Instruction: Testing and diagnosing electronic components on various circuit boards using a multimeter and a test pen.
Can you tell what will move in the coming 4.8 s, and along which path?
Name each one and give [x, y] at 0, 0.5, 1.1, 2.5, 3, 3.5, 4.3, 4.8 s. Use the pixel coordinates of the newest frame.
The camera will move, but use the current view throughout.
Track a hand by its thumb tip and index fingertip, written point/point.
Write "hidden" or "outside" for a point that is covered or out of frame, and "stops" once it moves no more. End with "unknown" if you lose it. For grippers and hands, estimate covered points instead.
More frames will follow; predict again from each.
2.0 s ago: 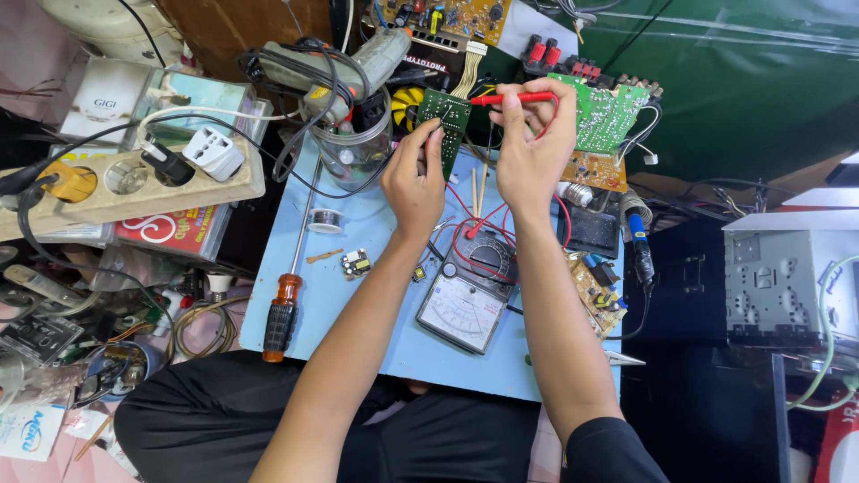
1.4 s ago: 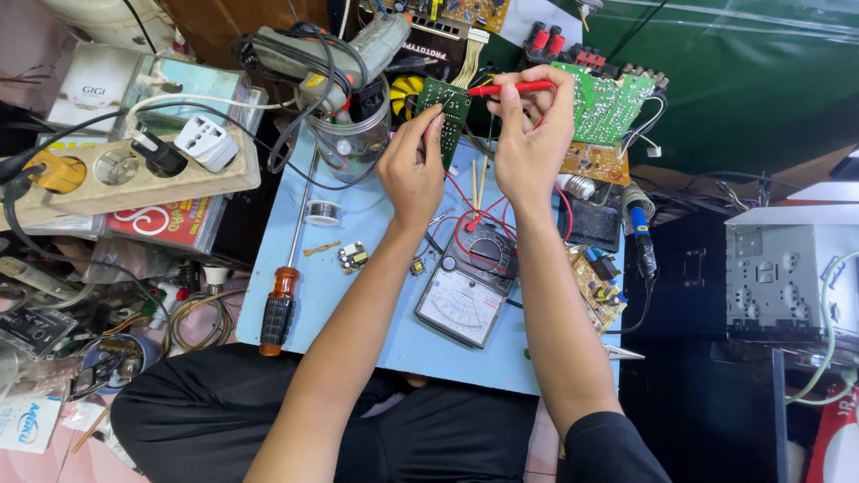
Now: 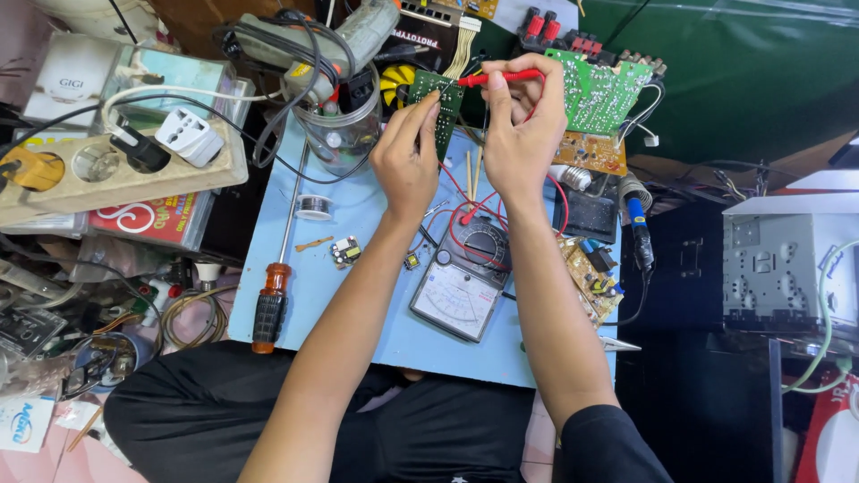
red multimeter probe with lead: [495, 78] [493, 76] [489, 76] [560, 60] [661, 76] [554, 111] [626, 72] [530, 197]
black-tipped red test lead: [435, 99] [433, 99] [431, 100] [522, 135] outside [609, 83] [555, 87] [560, 70]
left hand: [430, 110]/[438, 96] [429, 112]/[431, 98] [430, 112]/[432, 98] [481, 173]/[495, 125] [547, 189]/[548, 166] [500, 106]/[528, 71] [482, 191]/[487, 110] [493, 165]/[519, 129]
right hand: [497, 73]/[507, 69] [494, 69]/[503, 70] [494, 69]/[504, 67] [532, 90]/[523, 105] [648, 47]/[630, 52] [518, 162]/[514, 79] [656, 78]/[819, 20] [580, 85]/[627, 17]

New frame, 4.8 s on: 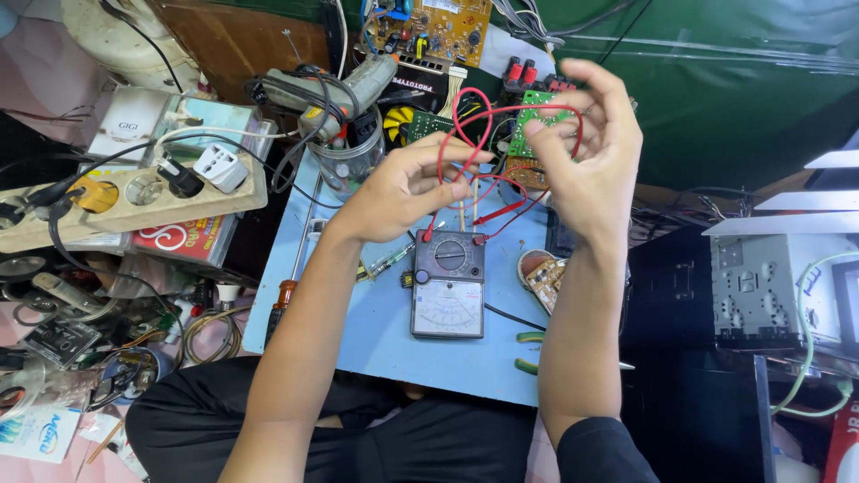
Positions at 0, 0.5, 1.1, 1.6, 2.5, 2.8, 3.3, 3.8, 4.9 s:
red multimeter probe with lead: [499, 213] [497, 215] [493, 218] [505, 227] [454, 209] [433, 187] [379, 243] [411, 219] [461, 174]
black-tipped red test lead: [517, 110] [514, 113] [530, 89] [535, 116] [607, 59] [565, 99] [504, 251] [493, 255] [512, 242]
left hand: [468, 187]/[489, 158] [448, 151]/[445, 164] [501, 124]/[524, 104] [535, 161]/[501, 111] [439, 86]/[447, 77] [416, 87]/[396, 1] [498, 166]/[508, 160] [491, 114]/[502, 108] [462, 125]/[484, 84]
right hand: [534, 122]/[565, 70] [554, 101]/[553, 118] [509, 155]/[535, 72] [590, 101]/[563, 105] [649, 94]/[645, 91] [573, 111]/[596, 57] [603, 125]/[622, 126] [456, 230]/[469, 196] [473, 138]/[474, 158]

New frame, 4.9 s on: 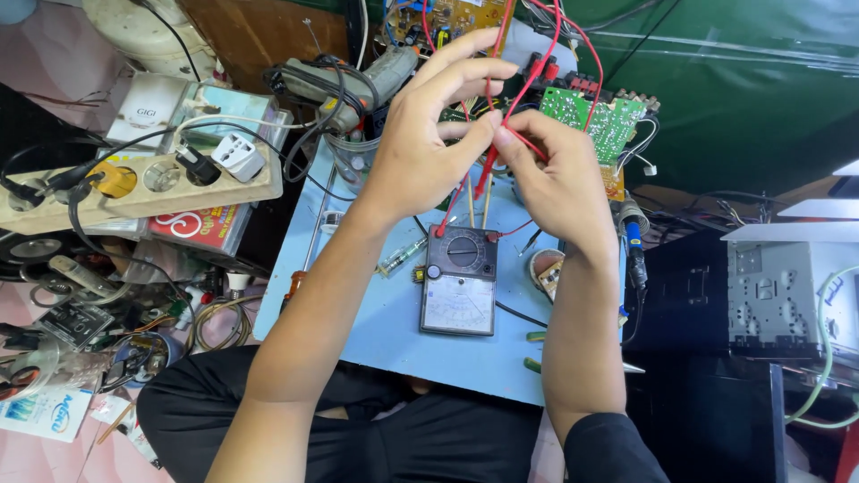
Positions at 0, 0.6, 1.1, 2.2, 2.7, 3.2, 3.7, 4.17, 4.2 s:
red multimeter probe with lead: [486, 168] [477, 159] [540, 190] [436, 21] outside [511, 98] [533, 169] [531, 191] [532, 194]
black-tipped red test lead: [533, 239] [556, 144] [575, 101] [546, 251] [605, 241] [601, 236] [592, 72] [505, 139] [505, 140]
left hand: [489, 119]/[514, 76] [492, 145]/[497, 98] [511, 158]/[551, 144] [447, 78]/[451, 80] [333, 34]/[350, 27] [480, 134]/[488, 135] [507, 175]/[524, 170] [499, 196]/[510, 196] [501, 200]/[511, 200]
right hand: [497, 132]/[497, 153] [506, 125]/[504, 134] [534, 99]/[539, 147] [485, 187]/[476, 189] [576, 111]/[562, 135] [707, 95]/[672, 113] [581, 83]/[570, 70] [492, 154]/[492, 156] [489, 157]/[490, 159]

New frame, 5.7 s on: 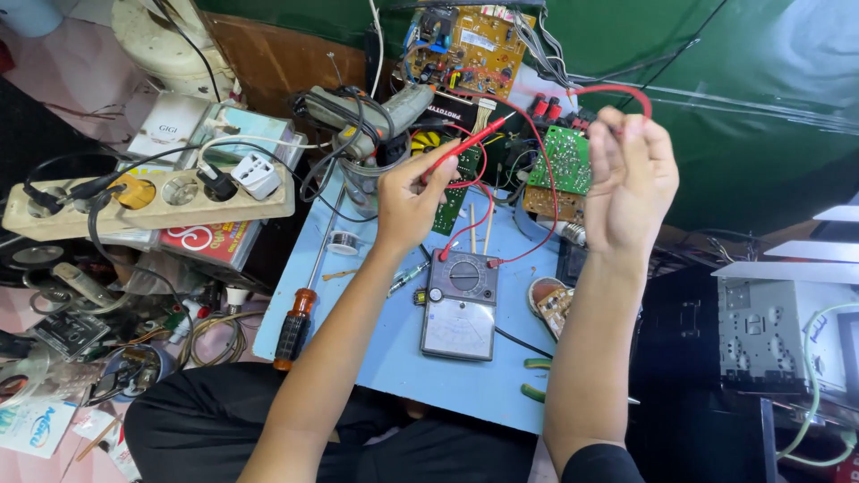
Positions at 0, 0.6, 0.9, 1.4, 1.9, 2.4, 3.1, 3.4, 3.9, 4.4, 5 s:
red multimeter probe with lead: [467, 144] [450, 163] [439, 165] [438, 170] [442, 168] [443, 167] [441, 175] [445, 175] [448, 176] [446, 172] [440, 172]
black-tipped red test lead: [642, 110] [527, 132] [495, 152] [492, 156] [489, 152] [492, 153] stops
left hand: [452, 162]/[456, 145] [428, 182]/[436, 168] [415, 184]/[427, 168] [419, 184]/[428, 172] [422, 185]/[430, 171] [423, 186]/[428, 171] [432, 185]/[432, 176] stops
right hand: [635, 125]/[630, 118] [530, 136]/[538, 129] [501, 146]/[507, 139] [498, 148]/[499, 143] stops

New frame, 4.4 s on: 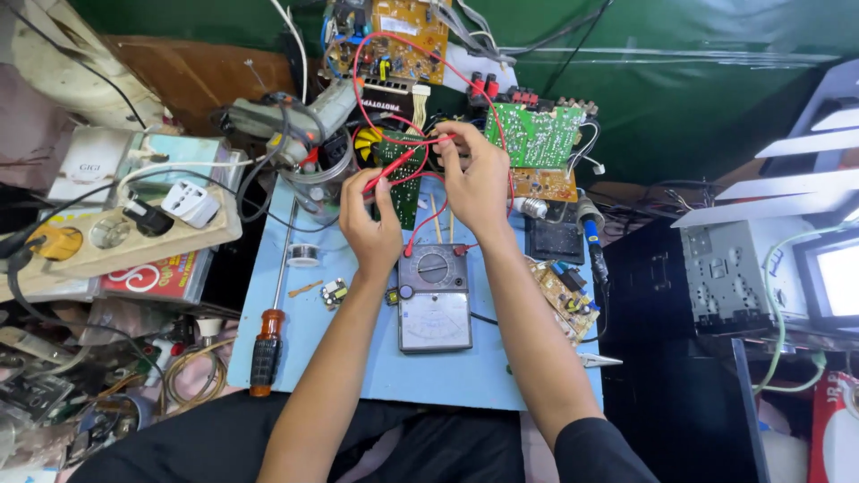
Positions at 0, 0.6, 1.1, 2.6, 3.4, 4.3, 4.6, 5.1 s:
right hand: [447, 138]/[436, 128] [444, 137]/[435, 130] [440, 136]/[429, 130] [436, 134]/[428, 129] [430, 136]/[431, 126] [429, 140]/[428, 132] stops

